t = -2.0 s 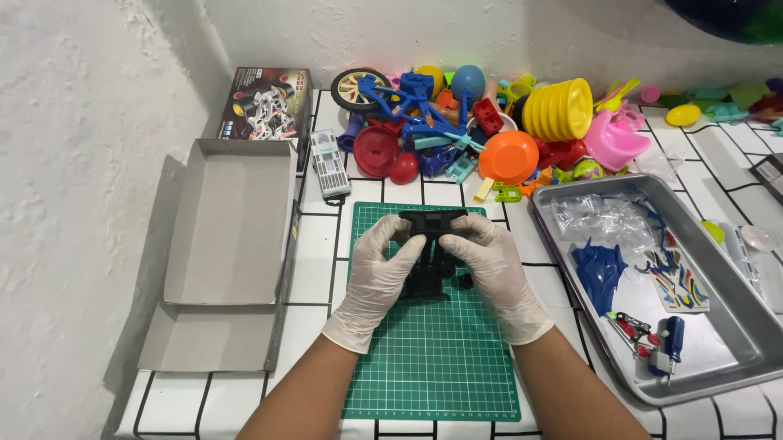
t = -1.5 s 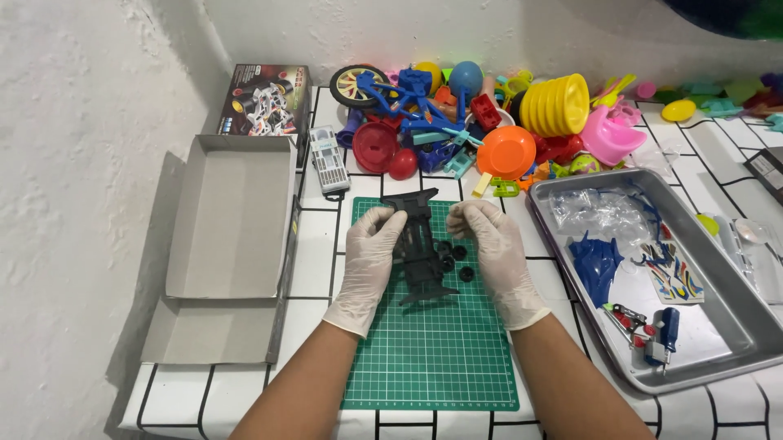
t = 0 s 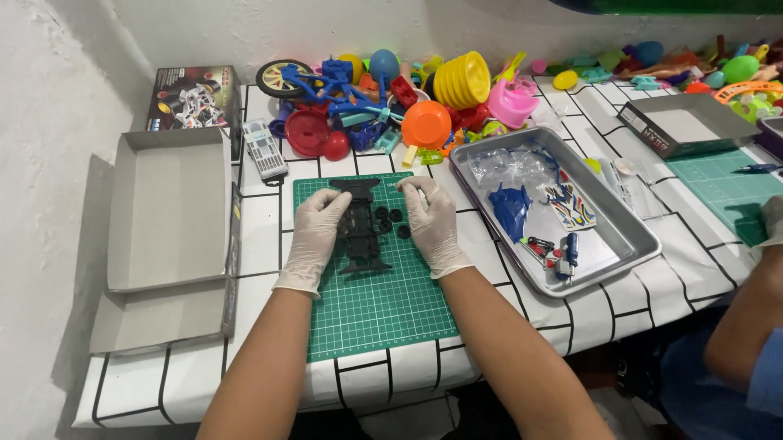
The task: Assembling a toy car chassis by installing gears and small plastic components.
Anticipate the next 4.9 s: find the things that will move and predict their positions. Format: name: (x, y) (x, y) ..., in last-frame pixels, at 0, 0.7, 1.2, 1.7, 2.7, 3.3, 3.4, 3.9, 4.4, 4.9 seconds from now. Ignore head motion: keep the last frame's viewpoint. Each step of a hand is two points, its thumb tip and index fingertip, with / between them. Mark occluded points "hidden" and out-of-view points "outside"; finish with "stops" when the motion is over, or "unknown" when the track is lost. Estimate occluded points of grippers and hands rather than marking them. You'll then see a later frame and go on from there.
small metal contact piece: hidden hidden hidden hidden (501, 241) (382, 180) (379, 181) (385, 187) (389, 176) (393, 178)
right hand: (404, 185)/(397, 188) (565, 236)/(558, 234) (559, 271)/(564, 272) (554, 261)/(550, 258) (504, 246)/(505, 234) (396, 177)/(389, 173) (388, 179)/(386, 173) (385, 184)/(384, 166) (395, 177)/(390, 171) (396, 176)/(392, 173)

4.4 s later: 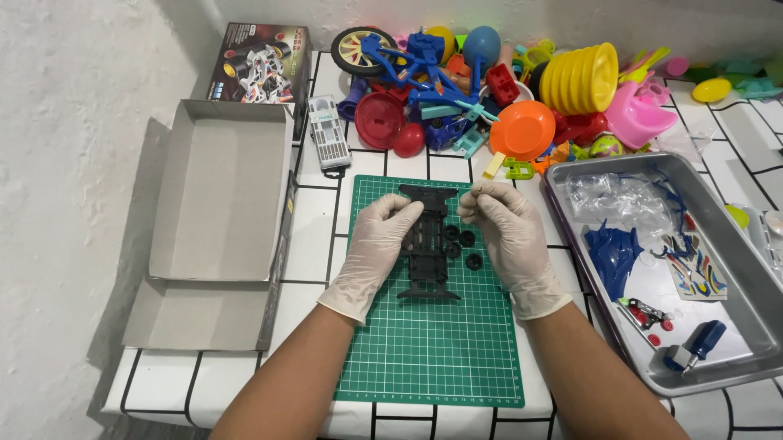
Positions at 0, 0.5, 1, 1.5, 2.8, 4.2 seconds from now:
black toy car chassis: (427, 243) (427, 243) (426, 243) (426, 242) (410, 226) (407, 219)
small metal contact piece: (473, 194) (476, 196) (478, 204) (472, 206) (446, 227) (416, 238)
left hand: (422, 206)/(420, 213) (421, 206)/(421, 213) (422, 206)/(420, 213) (421, 205)/(419, 213) (396, 188)/(395, 195) (391, 188)/(391, 194)
right hand: (480, 198)/(475, 189) (481, 196)/(475, 189) (481, 198)/(484, 197) (476, 203)/(479, 196) (459, 231)/(453, 209) (424, 245)/(423, 244)

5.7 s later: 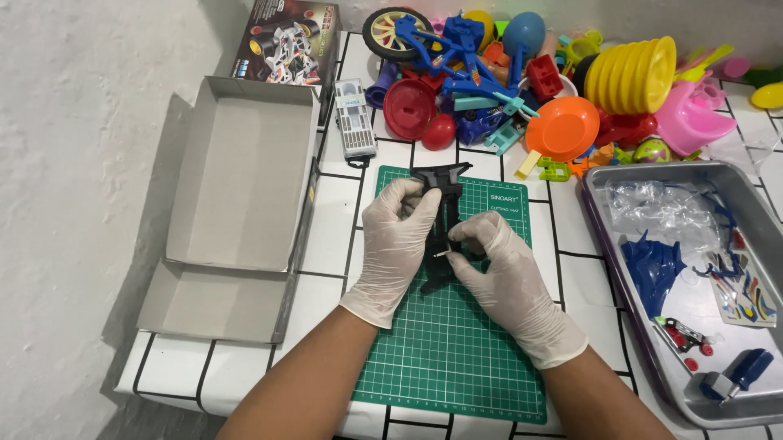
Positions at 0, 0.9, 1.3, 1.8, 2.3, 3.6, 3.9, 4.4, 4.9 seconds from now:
black toy car chassis: (442, 225) (447, 232) (451, 243) (455, 238) stops
small metal contact piece: (443, 253) (451, 259) (452, 262) (453, 267) (453, 258) stops
left hand: (439, 191)/(432, 195) (439, 191)/(435, 198) (444, 202)/(442, 213) (445, 199)/(442, 207) (438, 191)/(436, 200) stops
right hand: (449, 256)/(453, 239) (473, 238)/(468, 218) (484, 237)/(468, 230) (497, 236)/(476, 229) (492, 241)/(462, 229) (480, 248)/(458, 246) (481, 249)/(461, 245) (482, 250)/(462, 236) (499, 232)/(487, 216)

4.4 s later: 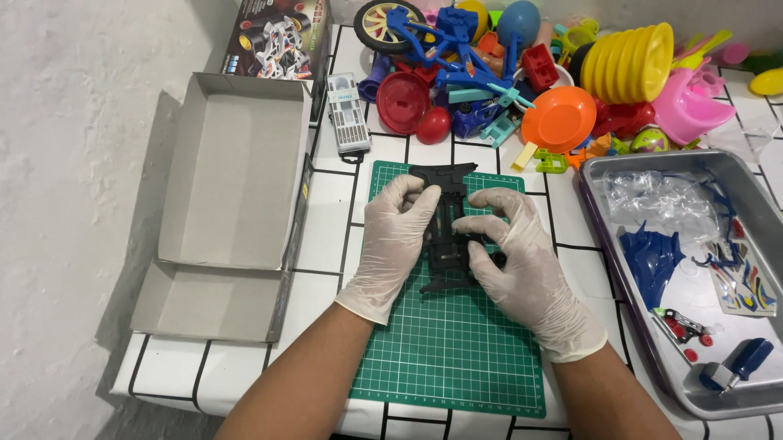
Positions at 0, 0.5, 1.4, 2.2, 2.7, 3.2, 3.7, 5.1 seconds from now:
blue car body shell: (651, 262) (651, 262) (651, 262) (651, 262) (651, 262) (651, 262) (641, 257) (655, 240)
blue-handled screwdriver: (749, 361) (749, 361) (749, 361) (749, 361) (749, 361) hidden hidden (782, 375)
small black plastic bracket: (686, 324) (686, 324) (686, 324) (691, 321) (709, 316) hidden hidden (688, 318)
right hand: (477, 244)/(456, 231) (494, 225)/(481, 209) (741, 362)/(723, 347) (717, 332)/(698, 309) (734, 336)/(713, 315) (685, 314)/(664, 282) (634, 308)/(667, 218) (773, 386)/(752, 379)

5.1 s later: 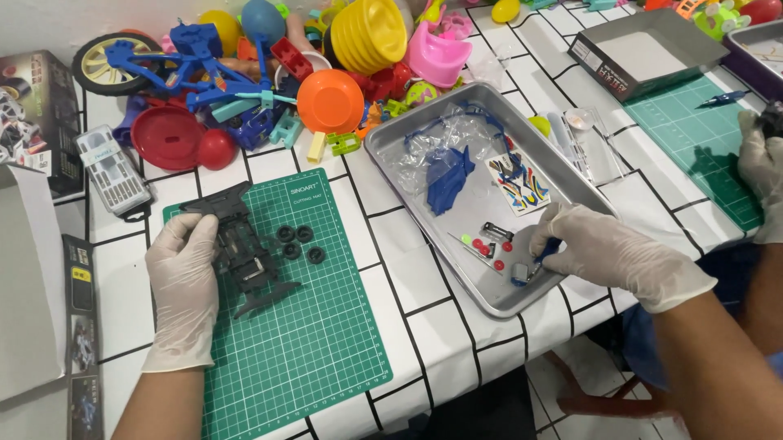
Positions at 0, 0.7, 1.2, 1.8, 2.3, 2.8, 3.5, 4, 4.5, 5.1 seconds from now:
black toy car chassis: (242, 251) (243, 250) (242, 250) (242, 249) (242, 248) (224, 234) (217, 233) (228, 240) stops
small silver and blue motor: (520, 274) (520, 274) (496, 261) stops
small metal contact piece: (252, 276) (254, 274) (253, 275) (253, 274) (252, 271) (239, 254) (232, 254) hidden hidden hidden
small metal contact piece: hidden hidden hidden (520, 268) (397, 259) (288, 270) (289, 283) (260, 275) (224, 258) (231, 259)
left hand: (212, 218)/(212, 223) (212, 220)/(210, 221) (211, 220)/(208, 219) (212, 218)/(212, 222) (211, 212)/(206, 211) (185, 204)/(188, 208) (177, 204)/(183, 209) (193, 205)/(196, 212) (199, 206)/(207, 211) (203, 208)/(209, 214)
right hand: (549, 262)/(538, 262) (520, 250)/(513, 253) (508, 252)/(499, 250) (526, 268)/(523, 275) (403, 272)/(399, 256) (298, 276)/(302, 277) (296, 289)/(290, 286) (263, 284)/(256, 278) (227, 260)/(226, 258) (235, 259)/(233, 256)

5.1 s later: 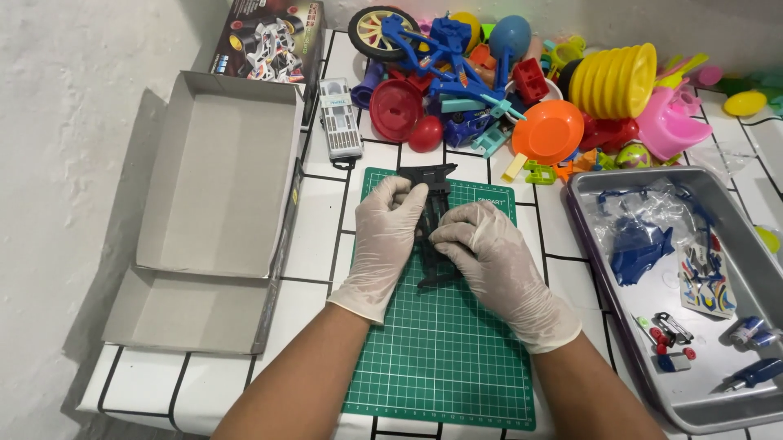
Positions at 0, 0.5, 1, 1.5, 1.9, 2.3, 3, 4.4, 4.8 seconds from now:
right hand: (436, 245)/(437, 242) (436, 245)/(437, 241) (437, 247)/(436, 244) (453, 240)/(446, 227) (442, 249)/(441, 234) (444, 251)/(440, 230) (464, 245)/(441, 243) (475, 238)/(448, 229) (442, 254)/(439, 235)

